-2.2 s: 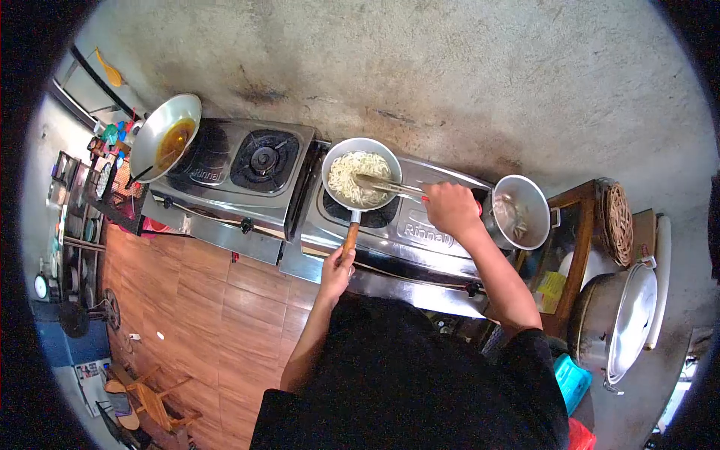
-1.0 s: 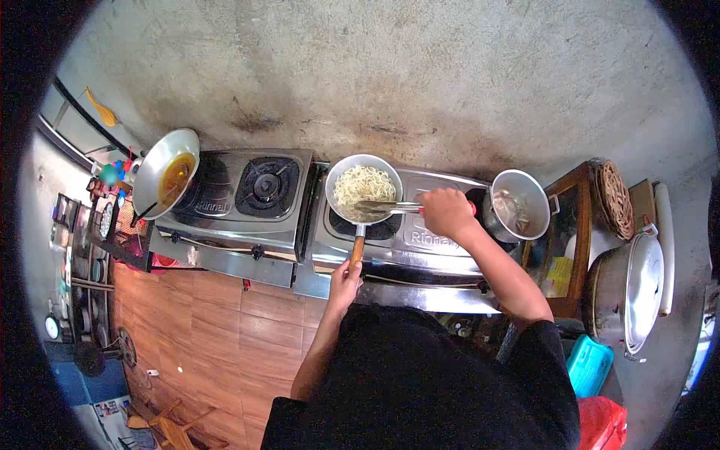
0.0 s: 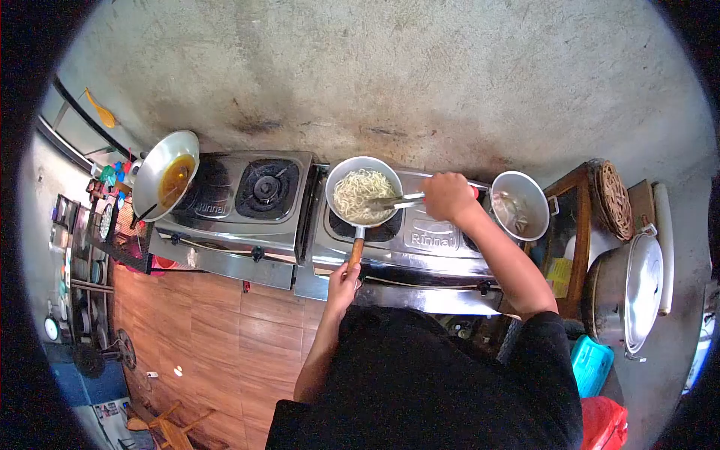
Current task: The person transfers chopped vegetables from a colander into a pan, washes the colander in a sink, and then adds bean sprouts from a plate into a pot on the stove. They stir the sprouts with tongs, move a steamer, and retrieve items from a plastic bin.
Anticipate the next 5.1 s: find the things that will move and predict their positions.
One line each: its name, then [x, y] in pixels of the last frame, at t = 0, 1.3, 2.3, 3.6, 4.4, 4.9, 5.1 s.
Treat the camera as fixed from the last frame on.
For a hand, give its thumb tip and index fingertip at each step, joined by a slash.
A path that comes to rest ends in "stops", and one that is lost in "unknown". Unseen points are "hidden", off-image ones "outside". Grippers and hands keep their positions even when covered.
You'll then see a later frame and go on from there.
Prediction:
metal tongs with red handles: [412, 199] [401, 201] [425, 187] [426, 190] [411, 192] [414, 185] [407, 205]
left hand: [359, 264]/[362, 266] [357, 262]/[359, 266] [345, 274]/[349, 277] [366, 273]/[373, 275] [371, 272]/[379, 276] stops
right hand: [434, 200]/[433, 197] [422, 198]/[421, 193] [443, 195]/[458, 186] [443, 199]/[446, 195] [434, 198]/[433, 195] [438, 190]/[438, 188] [428, 209]/[428, 204]

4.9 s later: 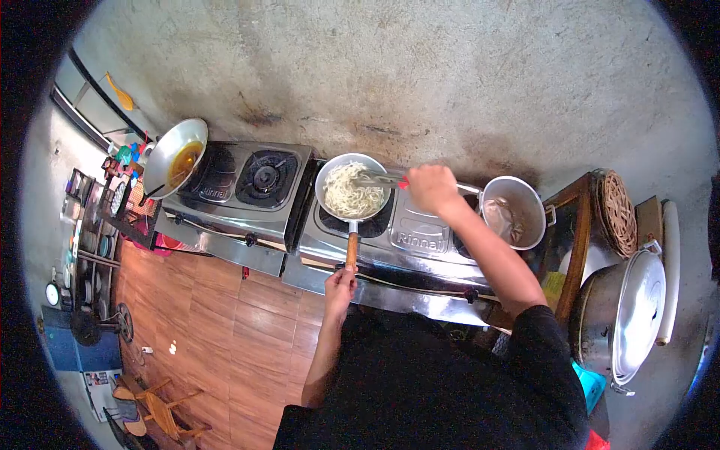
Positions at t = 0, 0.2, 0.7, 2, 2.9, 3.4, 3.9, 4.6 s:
metal tongs with red handles: [395, 181] [385, 200] [384, 186] [379, 181] [388, 198] [381, 195] [376, 188] [379, 197]
right hand: [419, 187]/[420, 185] [406, 205]/[408, 201] [405, 193]/[409, 190] [399, 185]/[401, 181] [409, 195]/[414, 189] [402, 194]/[406, 188] [395, 190]/[401, 185] [396, 196]/[403, 187]

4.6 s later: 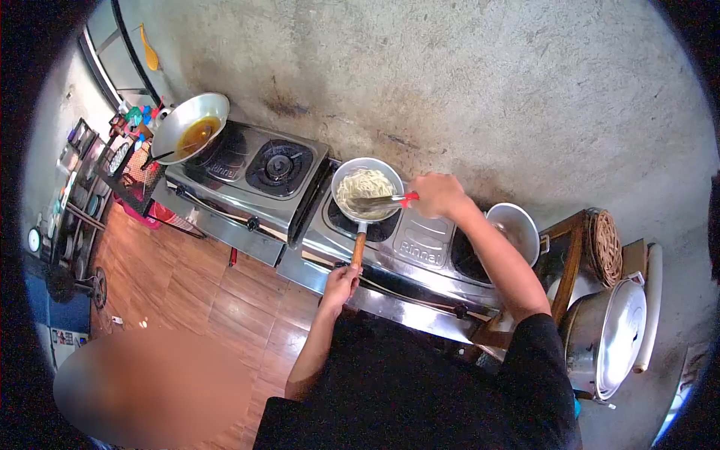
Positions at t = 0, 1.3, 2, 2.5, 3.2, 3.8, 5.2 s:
metal tongs with red handles: [399, 200] [414, 197] [418, 189] [420, 195] [423, 196] [417, 231] [444, 266]
left hand: [355, 264]/[363, 272] [356, 264]/[363, 273] [356, 265]/[363, 273] [356, 265]/[362, 273] [356, 265]/[364, 273] [358, 267]/[364, 273] [570, 291]/[565, 289]
right hand: [416, 202]/[422, 195] [432, 196]/[435, 190] [429, 195]/[440, 188] [431, 199]/[439, 193] [439, 217]/[449, 209] [432, 262]/[439, 251] [631, 354]/[633, 356]

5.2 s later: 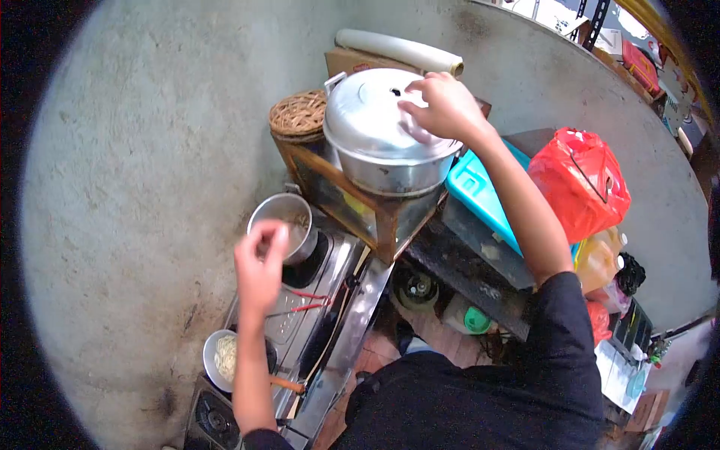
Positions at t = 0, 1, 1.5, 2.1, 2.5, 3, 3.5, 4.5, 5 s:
large metal steamer pot: [391, 157] [391, 157] [394, 153] [397, 146] [408, 161] [453, 260] [500, 390] [473, 362] [473, 359]
domed metal steamer lid: [389, 112] [406, 65] [401, 114] [416, 114] [410, 131] [478, 245] [512, 392] [475, 362] [474, 358]
left hand: [282, 231]/[284, 233] [307, 79]/[311, 85] [323, 77]/[328, 87] [339, 78]/[338, 92] [321, 90]/[322, 104] [353, 164]/[355, 166] [462, 363]/[458, 371] [456, 354]/[450, 354] [452, 353]/[449, 349]
right hand: [405, 106]/[413, 99] [419, 37]/[421, 46] [393, 102]/[407, 98] [473, 120]/[474, 131] [481, 127]/[478, 114] [569, 250]/[572, 218] [531, 404]/[543, 387] [484, 377]/[483, 377] [481, 374]/[484, 371]

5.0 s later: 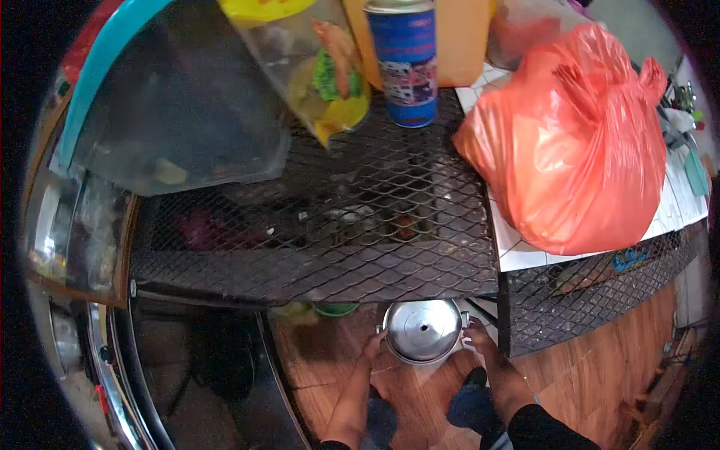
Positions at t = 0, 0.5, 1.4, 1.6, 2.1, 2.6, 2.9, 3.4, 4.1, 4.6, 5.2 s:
left hand: [389, 339]/[386, 332] outside unknown
right hand: [465, 330]/[467, 322] outside unknown

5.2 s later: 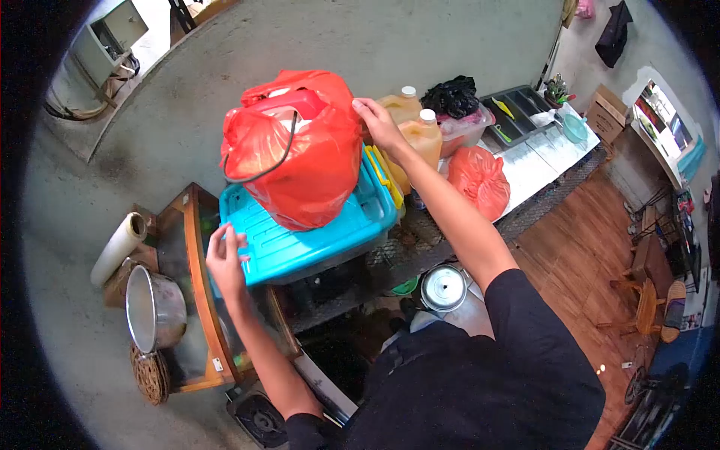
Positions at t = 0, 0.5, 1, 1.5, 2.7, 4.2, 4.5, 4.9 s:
appliance wrapped in a red plastic bag: [295, 148] [290, 152] [284, 143] [510, 228] [549, 160] [539, 148] stops
turquoise plastic bin lid: [304, 231] [304, 231] [304, 231] [304, 231] [298, 207] [301, 208] [273, 161] [267, 139]
left hand: [230, 227]/[228, 221] [258, 192]/[240, 190] [265, 204]/[248, 196] [488, 310]/[448, 256] [397, 169]/[386, 171] [388, 194]/[375, 192] [334, 140]/[311, 129] [296, 120]/[275, 100]
right hand: [352, 105]/[349, 103] [271, 127]/[276, 106] [300, 124]/[304, 104] [560, 243]/[575, 199] [562, 149]/[568, 149] [397, 180]/[393, 168] [392, 180]/[389, 167] [362, 197]/[355, 187]

